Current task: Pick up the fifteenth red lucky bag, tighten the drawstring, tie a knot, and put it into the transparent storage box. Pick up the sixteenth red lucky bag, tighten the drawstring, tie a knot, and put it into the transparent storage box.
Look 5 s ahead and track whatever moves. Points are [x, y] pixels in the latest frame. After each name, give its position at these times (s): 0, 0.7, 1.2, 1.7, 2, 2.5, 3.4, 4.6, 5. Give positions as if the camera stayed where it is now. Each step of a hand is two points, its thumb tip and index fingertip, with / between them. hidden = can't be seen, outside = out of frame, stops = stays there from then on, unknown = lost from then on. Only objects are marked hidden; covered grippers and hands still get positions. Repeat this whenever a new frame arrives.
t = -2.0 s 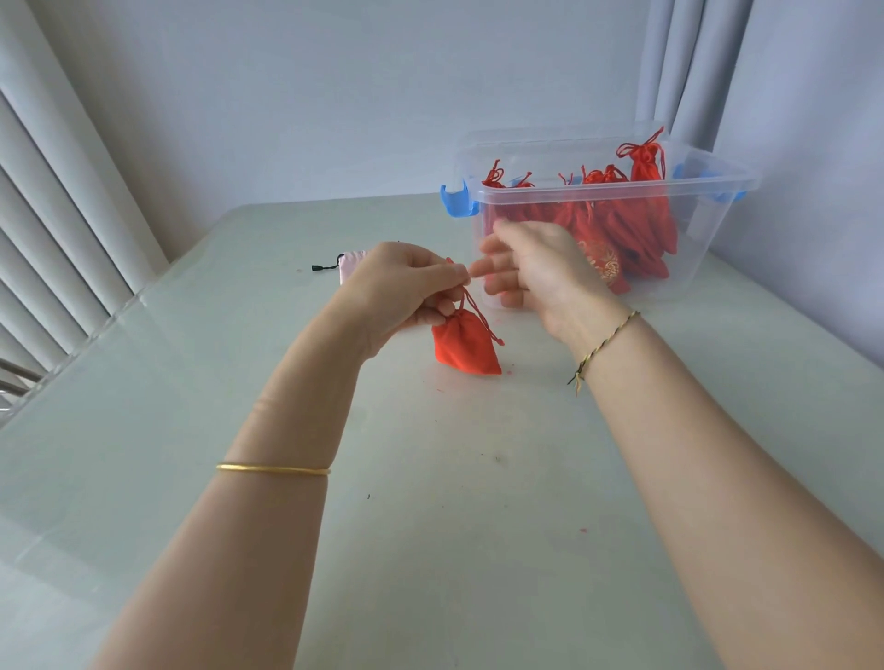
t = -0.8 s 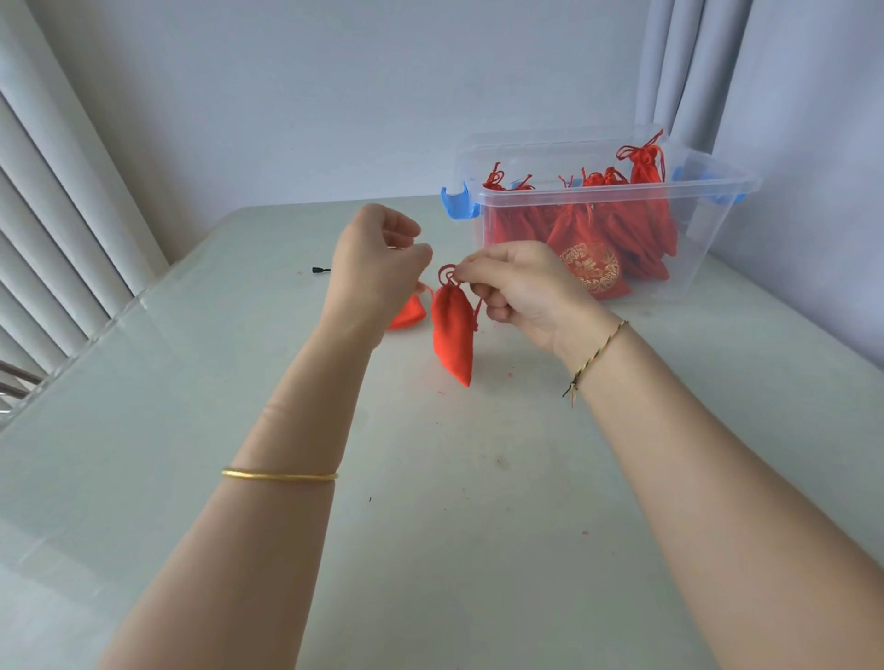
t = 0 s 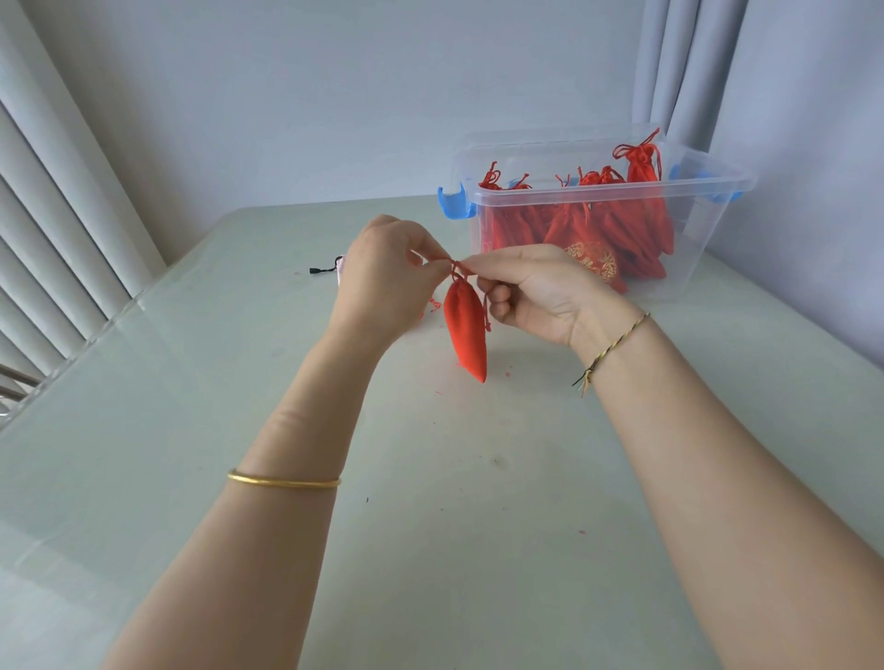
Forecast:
small red drawstring bag: [467, 327] [464, 314] [566, 101] [557, 254] stops
small red drawstring bag: [404, 311] [404, 311] [404, 311] [398, 303] [393, 306] [458, 295] [443, 316] [437, 312] [441, 305]
left hand: [445, 261]/[450, 264] [453, 255]/[460, 260] [421, 251]/[435, 248] [394, 316]/[370, 292] [383, 324]/[357, 295] [448, 324]/[436, 265] [455, 287]/[458, 288] [348, 270]/[354, 273] [328, 243]/[339, 274]
right hand: [464, 269]/[469, 270] [467, 289]/[469, 277] [561, 69]/[556, 85] [571, 133]/[558, 138] [499, 236]/[490, 249] [461, 298]/[461, 296] [484, 324]/[475, 327] [555, 257]/[555, 280] [551, 238]/[549, 256]

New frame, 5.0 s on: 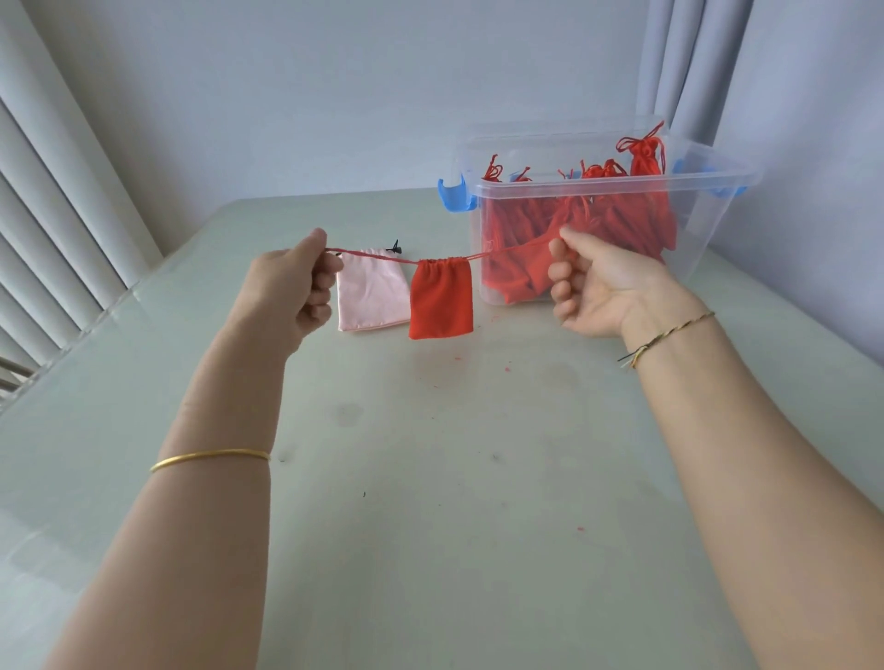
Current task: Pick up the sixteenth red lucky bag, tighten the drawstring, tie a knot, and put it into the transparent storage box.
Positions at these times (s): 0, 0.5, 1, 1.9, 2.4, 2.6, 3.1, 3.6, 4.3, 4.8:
small red drawstring bag: [441, 298] [441, 283] [448, 336] [441, 323] [452, 353] [456, 343] [450, 337] [469, 316] [465, 346] [468, 341]
left hand: [326, 235]/[337, 265] [311, 190]/[328, 219] [483, 238]/[485, 250] [449, 230]/[460, 225] [457, 250]/[483, 233] [457, 244]/[489, 210] [434, 241]/[457, 249] [396, 227]/[395, 256] [482, 275]/[481, 286] [460, 261]/[457, 269]
right hand: [553, 231]/[550, 250] [574, 219]/[569, 231] [483, 159]/[472, 200] [467, 240]/[475, 258] [471, 261]/[453, 254] [460, 258]/[449, 267] [499, 212]/[511, 251] [513, 240]/[516, 260] [494, 199]/[484, 231] [479, 274]/[470, 268]

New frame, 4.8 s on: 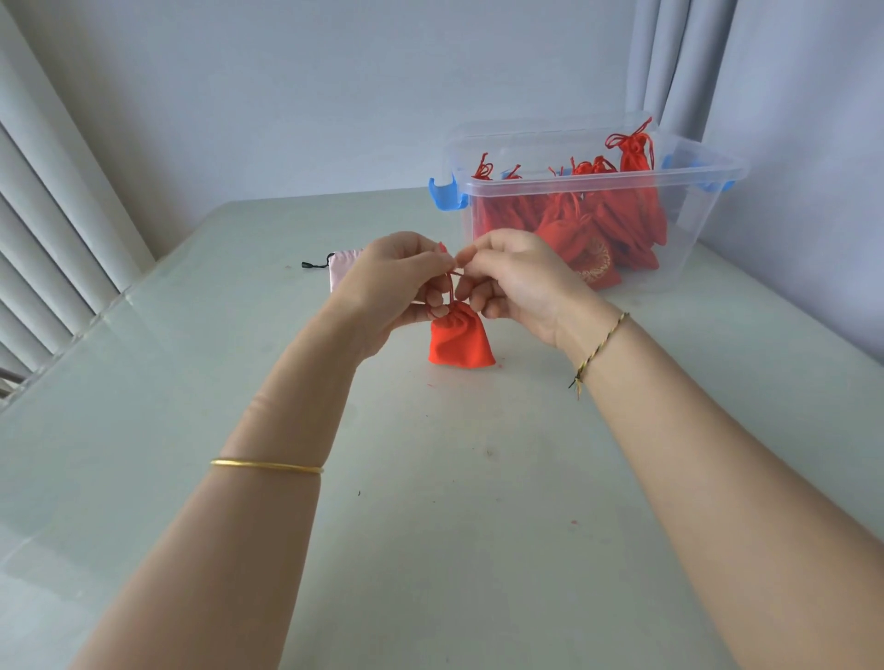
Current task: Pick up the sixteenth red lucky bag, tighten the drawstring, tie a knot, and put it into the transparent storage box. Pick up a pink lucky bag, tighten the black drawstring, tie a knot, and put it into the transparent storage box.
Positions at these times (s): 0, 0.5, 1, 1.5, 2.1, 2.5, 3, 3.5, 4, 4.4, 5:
small red drawstring bag: [460, 338] [455, 337] [444, 340] [455, 326] [451, 309] [442, 317] [493, 248] [515, 204] hidden hidden hidden
pink bag with black drawstring: [341, 269] [341, 269] [341, 269] [341, 269] [341, 269] [341, 269] [341, 269] [368, 277] [419, 347] [443, 384] [467, 367]
left hand: [451, 260]/[448, 267] [435, 262]/[433, 266] [425, 266]/[427, 267] [453, 253]/[460, 246] [432, 259]/[426, 264] [437, 269]/[435, 278] [431, 234]/[433, 236] [397, 315]/[395, 310] [392, 299]/[379, 289] [409, 350]/[395, 338] [419, 264]/[416, 261]
right hand: [470, 272]/[461, 266] [432, 291]/[447, 267] [437, 280]/[436, 280] [452, 272]/[461, 275] [473, 261]/[478, 269] [486, 273]/[478, 276] [490, 212]/[486, 206] [517, 166]/[526, 148] [500, 203]/[476, 205] [475, 294]/[456, 284] [492, 268]/[473, 268]

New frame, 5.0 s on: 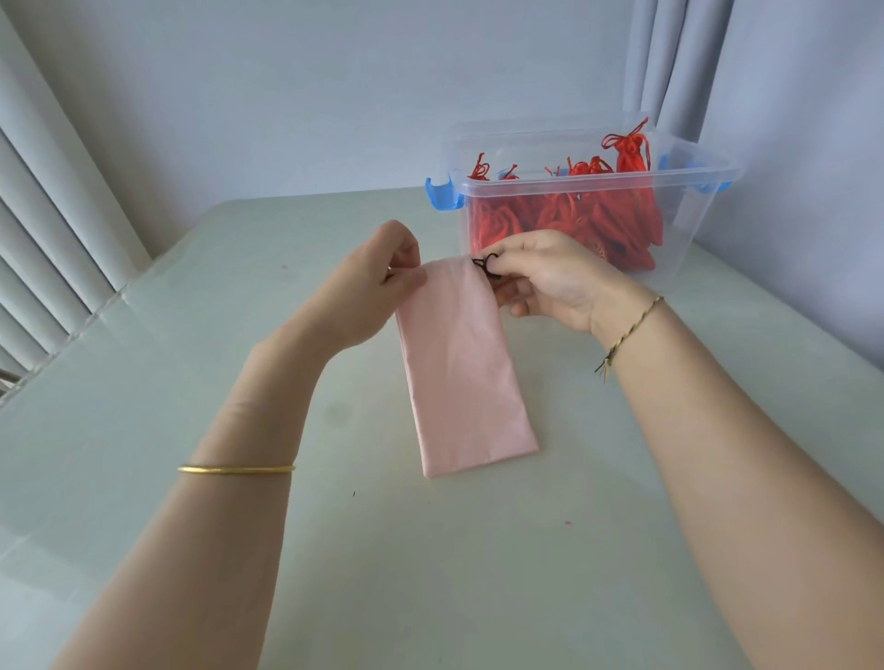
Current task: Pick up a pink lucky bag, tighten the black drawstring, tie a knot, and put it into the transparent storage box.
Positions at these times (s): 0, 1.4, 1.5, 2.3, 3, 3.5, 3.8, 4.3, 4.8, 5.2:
pink bag with black drawstring: [463, 369] [467, 356] [467, 349] [422, 337] [436, 350] stops
left hand: [415, 266]/[412, 262] [362, 260]/[366, 271] [363, 252]/[362, 273] [428, 223]/[441, 238] [455, 262]/[460, 286] [449, 260]/[461, 270] [444, 273]/[449, 271] [435, 288]/[445, 273] [435, 273]/[461, 255] [442, 269]/[461, 239]
right hand: [488, 269]/[470, 269] [528, 247]/[532, 261] [529, 240]/[534, 259] [528, 183]/[531, 198] [460, 280]/[445, 273] [466, 257]/[471, 232] [439, 270]/[456, 240] [435, 308]/[445, 262] [445, 291]/[437, 289] [444, 284]/[438, 271]

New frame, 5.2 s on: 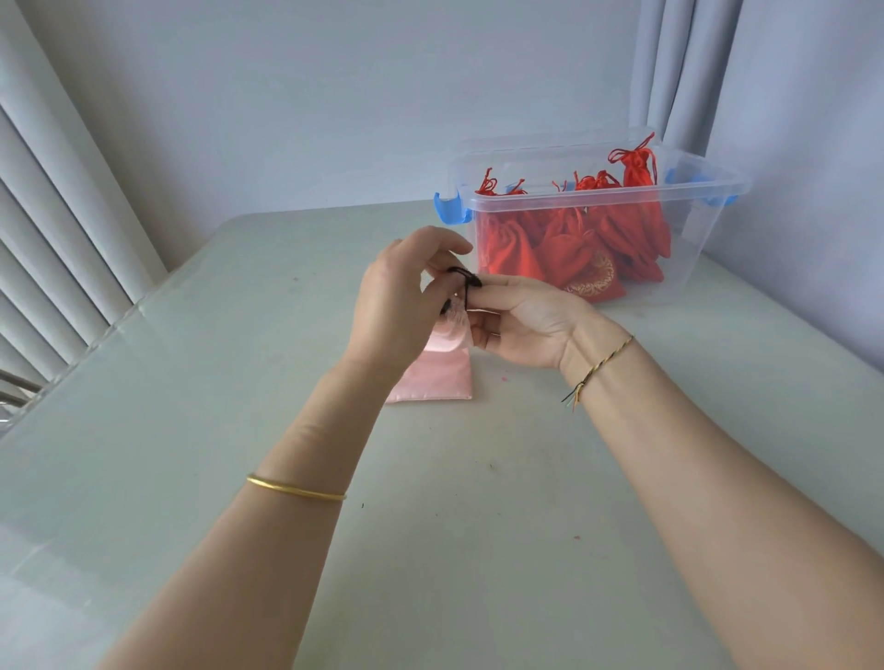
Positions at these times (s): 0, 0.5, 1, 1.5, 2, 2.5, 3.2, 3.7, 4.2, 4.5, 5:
pink bag with black drawstring: [439, 362] [434, 366] [436, 380] [420, 376] [415, 358] [416, 384] [417, 385] [415, 387] [421, 400] [430, 392] [431, 385]
left hand: [450, 282]/[469, 252] [449, 285]/[454, 281] [452, 280]/[454, 277] [424, 252]/[423, 260] [389, 226]/[408, 237] [463, 285]/[462, 294] [446, 280]/[455, 294] [434, 281]/[439, 297] [437, 296]/[423, 273] [435, 283]/[449, 279] [444, 278]/[442, 284]
right hand: [452, 296]/[447, 284] [464, 283]/[458, 282] [482, 277]/[473, 276] [499, 269]/[497, 252] [521, 299]/[516, 281] [487, 238]/[490, 229] [469, 290]/[465, 282] [436, 311]/[446, 290] [456, 293]/[449, 299] [454, 285]/[464, 286] [459, 282]/[461, 284]

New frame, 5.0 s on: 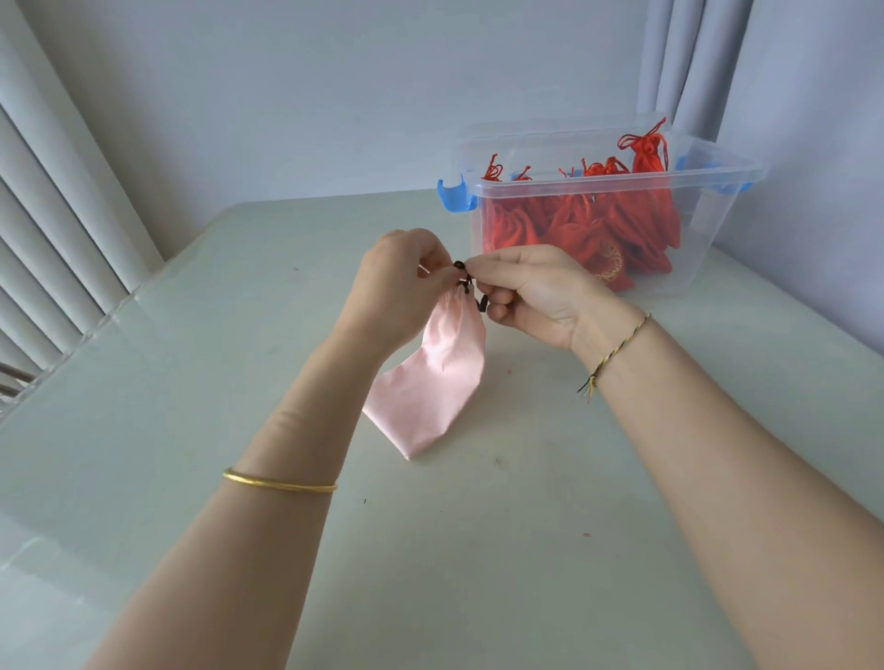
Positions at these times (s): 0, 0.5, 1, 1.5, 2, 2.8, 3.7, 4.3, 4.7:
pink bag with black drawstring: [435, 377] [439, 374] [445, 374] [480, 375] [446, 378] [466, 380] [475, 419] [486, 410] [485, 403]
left hand: [449, 267]/[447, 273] [440, 267]/[441, 271] [445, 274]/[446, 256] [451, 265]/[438, 237] [437, 255]/[421, 238] [434, 258]/[445, 266] [477, 301]/[485, 308] [461, 274]/[463, 289] [451, 272]/[448, 280]
right hand: [465, 271]/[466, 273] [469, 271]/[470, 274] [465, 269]/[468, 273] [460, 259]/[458, 267] [453, 262]/[446, 260] [480, 257]/[475, 262] [479, 239]/[479, 235] [470, 271]/[459, 270] [450, 290]/[460, 271]

